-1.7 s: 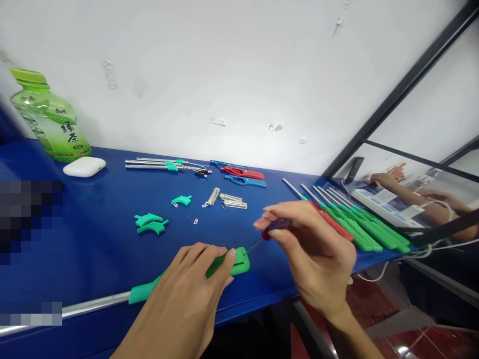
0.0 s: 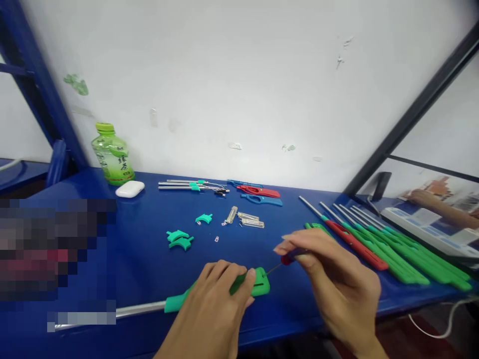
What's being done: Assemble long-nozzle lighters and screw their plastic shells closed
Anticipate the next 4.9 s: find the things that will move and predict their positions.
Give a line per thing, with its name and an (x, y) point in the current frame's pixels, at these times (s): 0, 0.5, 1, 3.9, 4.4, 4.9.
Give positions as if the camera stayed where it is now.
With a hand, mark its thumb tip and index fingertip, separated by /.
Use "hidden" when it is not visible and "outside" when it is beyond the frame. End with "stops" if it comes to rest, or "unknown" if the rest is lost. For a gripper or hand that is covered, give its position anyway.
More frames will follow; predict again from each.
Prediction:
green long-nozzle lighter: (180, 302) (180, 300) (177, 302) (316, 232) stops
small screwdriver: (286, 259) (285, 263) (287, 259) (275, 255) stops
right hand: (294, 251)/(283, 237) (285, 252)/(285, 241) (288, 254)/(273, 236) (328, 234)/(326, 231) (289, 209)/(287, 211) (301, 236)/(300, 234)

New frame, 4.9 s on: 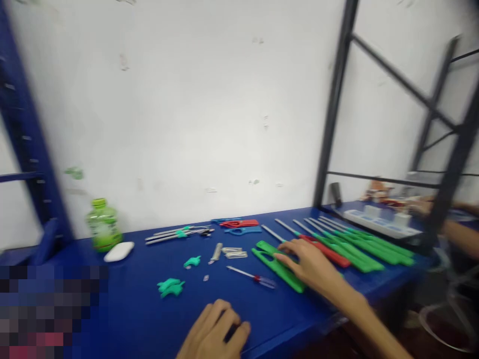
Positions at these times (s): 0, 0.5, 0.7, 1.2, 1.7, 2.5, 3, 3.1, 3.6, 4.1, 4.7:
green lighter shell half: (278, 269) (277, 262) (278, 263) (273, 248) (250, 291) (243, 311) (244, 312) (245, 314) (243, 317) (243, 316) (245, 326)
metal nozzle with teal collar and wires: (180, 234) (180, 234) (180, 234) (180, 234) (180, 234) (181, 236) (183, 262) (189, 294) (187, 327) (190, 322) (187, 332)
left hand: (233, 323)/(252, 325) (242, 329)/(251, 331) (244, 328)/(251, 331) (230, 332)/(254, 328) (208, 298)/(220, 296) (186, 243)/(185, 233) (180, 267)/(183, 256) (182, 303)/(190, 288) (183, 324)/(192, 324) (190, 322)/(192, 325) (192, 327)/(187, 312)
right hand: (280, 252)/(282, 251) (282, 271)/(283, 269) (285, 271)/(285, 272) (289, 251)/(283, 249) (265, 281)/(251, 289) (246, 324)/(242, 303) (251, 322)/(241, 307) (252, 325)/(240, 308) (253, 326)/(239, 310) (254, 323)/(240, 309) (256, 323)/(242, 308)

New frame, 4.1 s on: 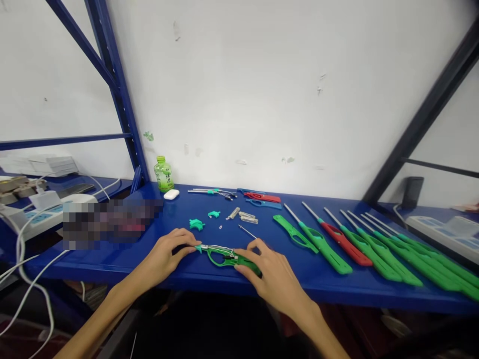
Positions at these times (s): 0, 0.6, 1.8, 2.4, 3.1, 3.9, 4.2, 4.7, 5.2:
metal nozzle with teal collar and wires: (198, 247) (194, 252) (191, 251) (191, 251) (193, 247) (190, 250) stops
left hand: (197, 247)/(199, 250) (198, 250)/(198, 242) (201, 253)/(198, 218) (201, 255)/(201, 221) (199, 253)/(200, 240) (200, 254)/(200, 244) (200, 255)/(200, 244) (200, 255)/(199, 244) (198, 255)/(198, 249)
right hand: (238, 265)/(233, 254) (238, 265)/(234, 254) (235, 263)/(241, 233) (232, 270)/(236, 232) (237, 259)/(237, 255) (231, 255)/(231, 259) (231, 258)/(231, 261) stops

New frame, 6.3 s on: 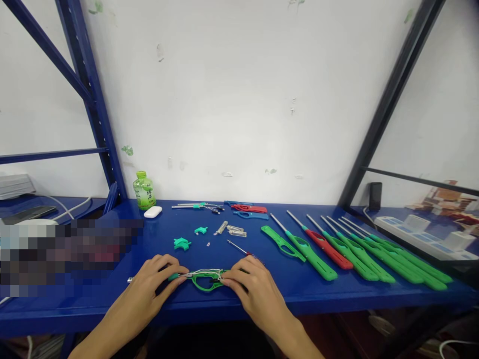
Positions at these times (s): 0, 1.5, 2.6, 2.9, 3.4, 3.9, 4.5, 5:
teal plastic trigger: (201, 230) (202, 230) (195, 264) (197, 275) (204, 278) (209, 278) (213, 281) (213, 281)
left hand: (184, 279)/(188, 273) (198, 238)/(198, 236) (189, 264)/(196, 254) (190, 274)/(197, 271) (196, 277)/(206, 271) (200, 274)/(206, 274) (201, 274)/(208, 277) (204, 276)/(209, 279)
right hand: (225, 279)/(218, 281) (225, 279)/(220, 282) (226, 280)/(220, 282) (226, 280)/(220, 284) (227, 280)/(220, 284) (227, 279)/(221, 283) (226, 282)/(220, 285) (225, 283)/(224, 288)

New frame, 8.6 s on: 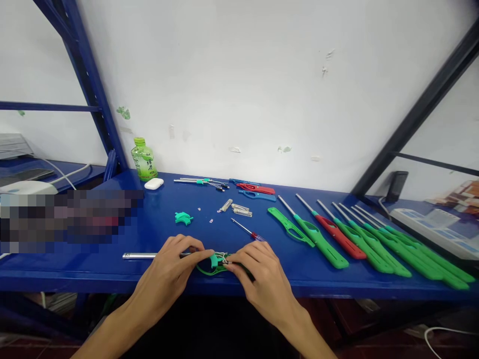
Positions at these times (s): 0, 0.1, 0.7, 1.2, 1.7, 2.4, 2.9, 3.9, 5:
left hand: (195, 253)/(215, 252) (195, 252)/(216, 252) (205, 259)/(218, 251) (211, 264)/(220, 256) (210, 264)/(220, 254) (211, 264)/(218, 256) (212, 263)/(217, 256) (212, 264)/(217, 257) (209, 267)/(215, 261)
right hand: (229, 264)/(226, 267) (229, 264)/(226, 267) (230, 264)/(226, 268) (230, 265)/(226, 270) (229, 265)/(225, 269) (227, 265)/(225, 267) (230, 264)/(225, 268) (232, 260)/(224, 262) (225, 240)/(219, 246)

